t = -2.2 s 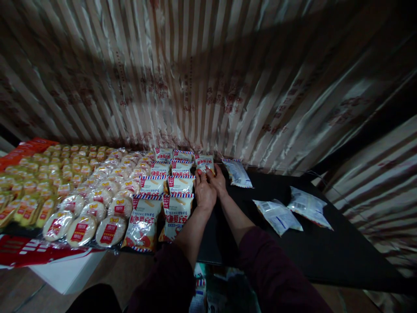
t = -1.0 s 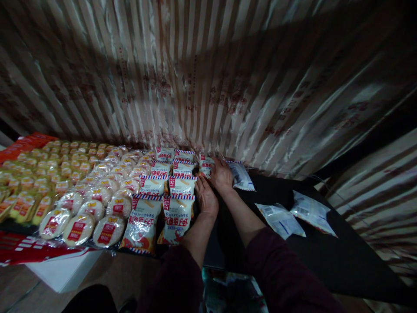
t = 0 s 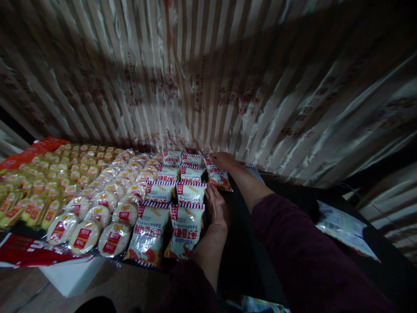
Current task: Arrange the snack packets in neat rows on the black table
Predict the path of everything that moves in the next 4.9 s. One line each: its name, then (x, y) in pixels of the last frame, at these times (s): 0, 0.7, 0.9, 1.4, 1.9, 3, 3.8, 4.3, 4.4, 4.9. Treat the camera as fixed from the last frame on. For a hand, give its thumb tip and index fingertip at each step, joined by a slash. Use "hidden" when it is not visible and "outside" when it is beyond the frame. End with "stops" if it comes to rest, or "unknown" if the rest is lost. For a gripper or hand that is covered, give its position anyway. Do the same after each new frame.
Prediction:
left hand: (213, 199)/(212, 183) (213, 198)/(210, 181) (214, 197)/(211, 180) (216, 197)/(215, 180) (217, 196)/(215, 182) (225, 199)/(227, 184) (157, 234)/(155, 212) (160, 229)/(158, 209) stops
right hand: (212, 159)/(211, 161) (219, 161)/(217, 159) (219, 170)/(219, 165) (219, 175)/(217, 170) (218, 176)/(216, 170) unknown

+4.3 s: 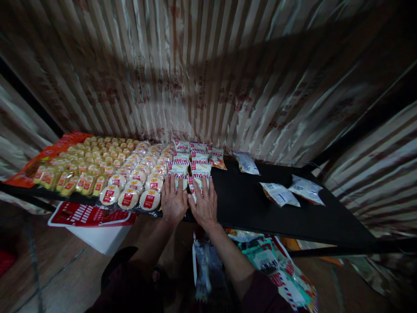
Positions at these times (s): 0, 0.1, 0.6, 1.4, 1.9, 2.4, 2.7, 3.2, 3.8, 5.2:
white and orange shrimp snack packet: (246, 163) (246, 163) (246, 163) (246, 163) (246, 163) (246, 163) (246, 163) (246, 163) (247, 161) (240, 174)
left hand: (184, 191)/(182, 178) (184, 191)/(182, 178) (184, 190)/(182, 178) (185, 193)/(182, 180) (185, 193)/(182, 180) (200, 200)/(204, 186) (216, 209)/(221, 197) (242, 185)/(239, 180) (242, 173)/(242, 170) (242, 187)/(241, 183)
right hand: (191, 195)/(194, 181) (191, 195)/(193, 181) (192, 195)/(193, 180) (194, 195)/(197, 180) (193, 195)/(196, 181) (204, 198)/(204, 184) (216, 203)/(214, 189) (243, 183)/(245, 172) (254, 169)/(257, 164) (246, 184)/(244, 180)

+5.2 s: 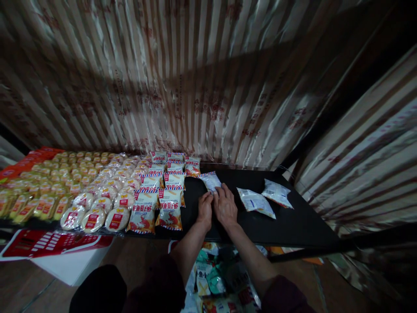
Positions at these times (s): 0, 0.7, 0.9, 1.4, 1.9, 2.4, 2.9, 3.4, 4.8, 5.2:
white and orange shrimp snack packet: (212, 183) (215, 189) (219, 189) (213, 195) (207, 195) (204, 195) (208, 198) (207, 199) (206, 192) (204, 192)
left hand: (212, 196)/(212, 192) (211, 201)/(214, 196) (214, 204)/(217, 198) (211, 207)/(206, 197) (208, 203)/(204, 195) (205, 199)/(201, 193) (207, 203)/(203, 193) (207, 205)/(203, 196) (201, 200)/(198, 189) (199, 199)/(198, 192)
right hand: (216, 193)/(216, 189) (216, 198)/(223, 191) (222, 198)/(227, 193) (225, 200)/(223, 200) (217, 200)/(218, 200) (212, 202)/(216, 196) (218, 189)/(219, 188) (213, 184)/(217, 185) (213, 192)/(209, 195) (212, 196)/(209, 193)

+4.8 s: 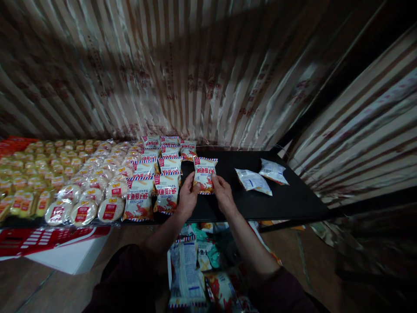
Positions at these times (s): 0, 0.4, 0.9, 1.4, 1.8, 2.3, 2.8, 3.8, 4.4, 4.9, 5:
left hand: (200, 183)/(197, 172) (198, 182)/(197, 175) (198, 185)/(195, 174) (198, 188)/(199, 176) (199, 188)/(199, 178) (204, 191)/(205, 177) (204, 188)/(200, 174) (200, 187)/(198, 179) (202, 189)/(200, 177) (202, 193)/(199, 176) (202, 194)/(199, 176)
right hand: (213, 174)/(208, 177) (211, 178)/(208, 175) (210, 181)/(209, 174) (211, 180)/(210, 174) (210, 181)/(211, 173) (210, 181)/(211, 172) (209, 182)/(213, 171) (204, 189)/(202, 177) stops

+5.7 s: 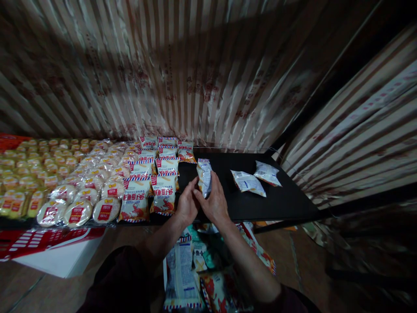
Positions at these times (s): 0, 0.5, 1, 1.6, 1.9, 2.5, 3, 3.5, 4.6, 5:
white and orange shrimp snack packet: (205, 177) (211, 176) (203, 175) (197, 168) (194, 165) (190, 162) (188, 162) stops
left hand: (193, 181)/(200, 177) (200, 188)/(204, 180) (203, 194)/(203, 181) (201, 189)/(200, 175) (199, 187)/(198, 173) (193, 185)/(193, 171) (192, 185)/(191, 171) (191, 187)/(187, 170) (193, 179)/(188, 167) (193, 179)/(188, 168)
right hand: (197, 190)/(211, 172) (212, 184)/(219, 173) (210, 181)/(209, 174) (204, 175)/(206, 168) (201, 171)/(203, 165) (197, 168)/(198, 163) (195, 169)/(195, 161) (189, 168)/(190, 158) stops

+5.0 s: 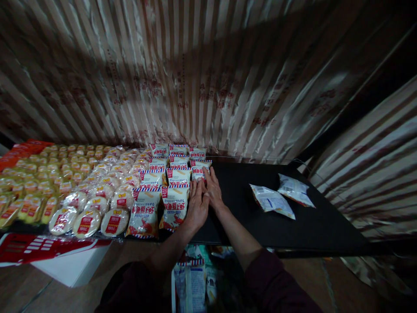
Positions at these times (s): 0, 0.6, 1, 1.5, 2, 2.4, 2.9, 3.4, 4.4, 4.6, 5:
white and orange shrimp snack packet: hidden hidden hidden hidden hidden hidden hidden hidden (236, 305) (231, 301) (228, 297)
left hand: (206, 194)/(201, 180) (205, 194)/(199, 180) (205, 191)/(198, 179) (204, 190)/(197, 178) (202, 189)/(195, 179) (204, 193)/(196, 181) (221, 209)/(219, 195) (240, 279)/(244, 253) outside/(227, 278) (225, 306)/(218, 264) (225, 300)/(219, 262)
right hand: (200, 179)/(203, 168) (199, 180)/(202, 168) (199, 179)/(202, 168) (199, 179)/(202, 168) (198, 179)/(202, 168) (200, 180)/(203, 169) (219, 195)/(218, 182) (244, 255)/(236, 233) (254, 288)/(244, 269) (251, 279)/(239, 262) (243, 274)/(242, 250)

